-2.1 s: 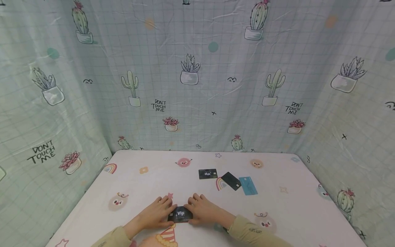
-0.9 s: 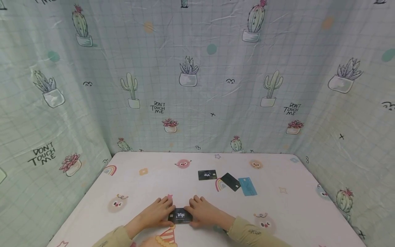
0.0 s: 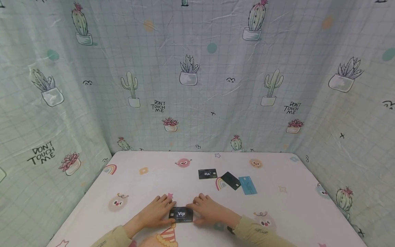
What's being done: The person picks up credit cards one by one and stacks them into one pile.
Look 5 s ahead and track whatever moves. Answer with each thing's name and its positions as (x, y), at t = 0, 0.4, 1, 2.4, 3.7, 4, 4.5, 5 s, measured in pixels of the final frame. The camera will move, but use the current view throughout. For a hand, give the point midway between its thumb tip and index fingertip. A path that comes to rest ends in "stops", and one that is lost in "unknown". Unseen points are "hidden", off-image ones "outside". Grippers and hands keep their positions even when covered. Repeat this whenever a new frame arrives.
left hand: (174, 213) (177, 206) (184, 193) (200, 171) (204, 176) stops
right hand: (188, 216) (197, 209) (210, 195) (214, 172) (208, 177) stops

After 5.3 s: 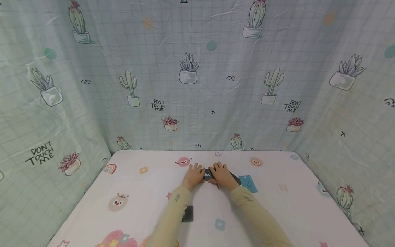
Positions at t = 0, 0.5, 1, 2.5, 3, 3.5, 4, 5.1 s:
black VIP card: (207, 174) (207, 175) (208, 176) (209, 183) (206, 189) (202, 197) (197, 203) (186, 210)
left hand: (203, 176) (202, 176) (203, 177) (205, 184) (202, 190) (198, 197) (193, 205) (180, 211)
right hand: (208, 175) (208, 176) (209, 177) (210, 184) (208, 190) (204, 198) (197, 204) (190, 210)

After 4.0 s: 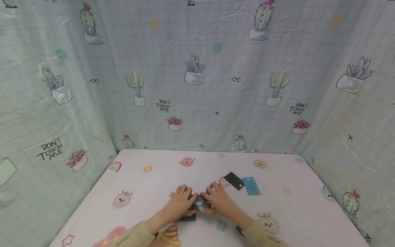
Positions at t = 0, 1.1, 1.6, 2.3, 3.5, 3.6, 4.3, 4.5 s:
black VIP card: (199, 203) (189, 209) (188, 211) (187, 210) stops
left hand: (195, 204) (183, 210) (181, 213) (179, 213) stops
right hand: (200, 203) (193, 210) (192, 212) stops

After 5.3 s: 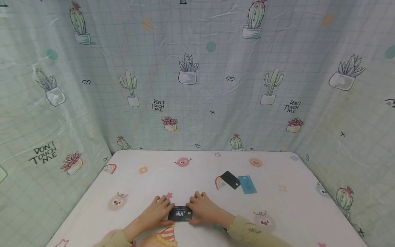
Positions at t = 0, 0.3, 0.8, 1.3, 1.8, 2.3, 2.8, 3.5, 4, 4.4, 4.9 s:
left hand: (173, 216) (173, 216) (173, 214) (173, 214) (178, 211) (191, 202) (208, 191) (222, 180) (222, 177) (224, 179) (227, 181)
right hand: (186, 216) (186, 216) (189, 216) (196, 215) (207, 213) (219, 206) (228, 196) (231, 186) stops

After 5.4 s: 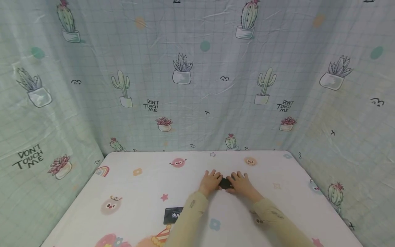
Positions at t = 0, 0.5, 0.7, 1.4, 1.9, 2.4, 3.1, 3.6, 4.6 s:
plain black credit card: (225, 183) (225, 183) (225, 183) (225, 183) (225, 183) (224, 182) (224, 183) (225, 185) (216, 194)
left hand: (221, 183) (220, 184) (220, 184) (219, 183) (220, 184) (219, 183) (218, 184) (218, 185) (209, 195)
right hand: (227, 185) (227, 185) (225, 184) (226, 185) (227, 185) (227, 184) (227, 185) (227, 186) (218, 195)

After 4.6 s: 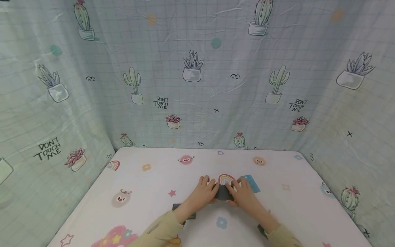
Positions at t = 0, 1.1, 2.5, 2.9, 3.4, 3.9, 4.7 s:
plain black credit card: (223, 193) (206, 210) (186, 210) stops
left hand: (217, 193) (200, 212) (177, 212) stops
right hand: (226, 194) (209, 211) (193, 212) stops

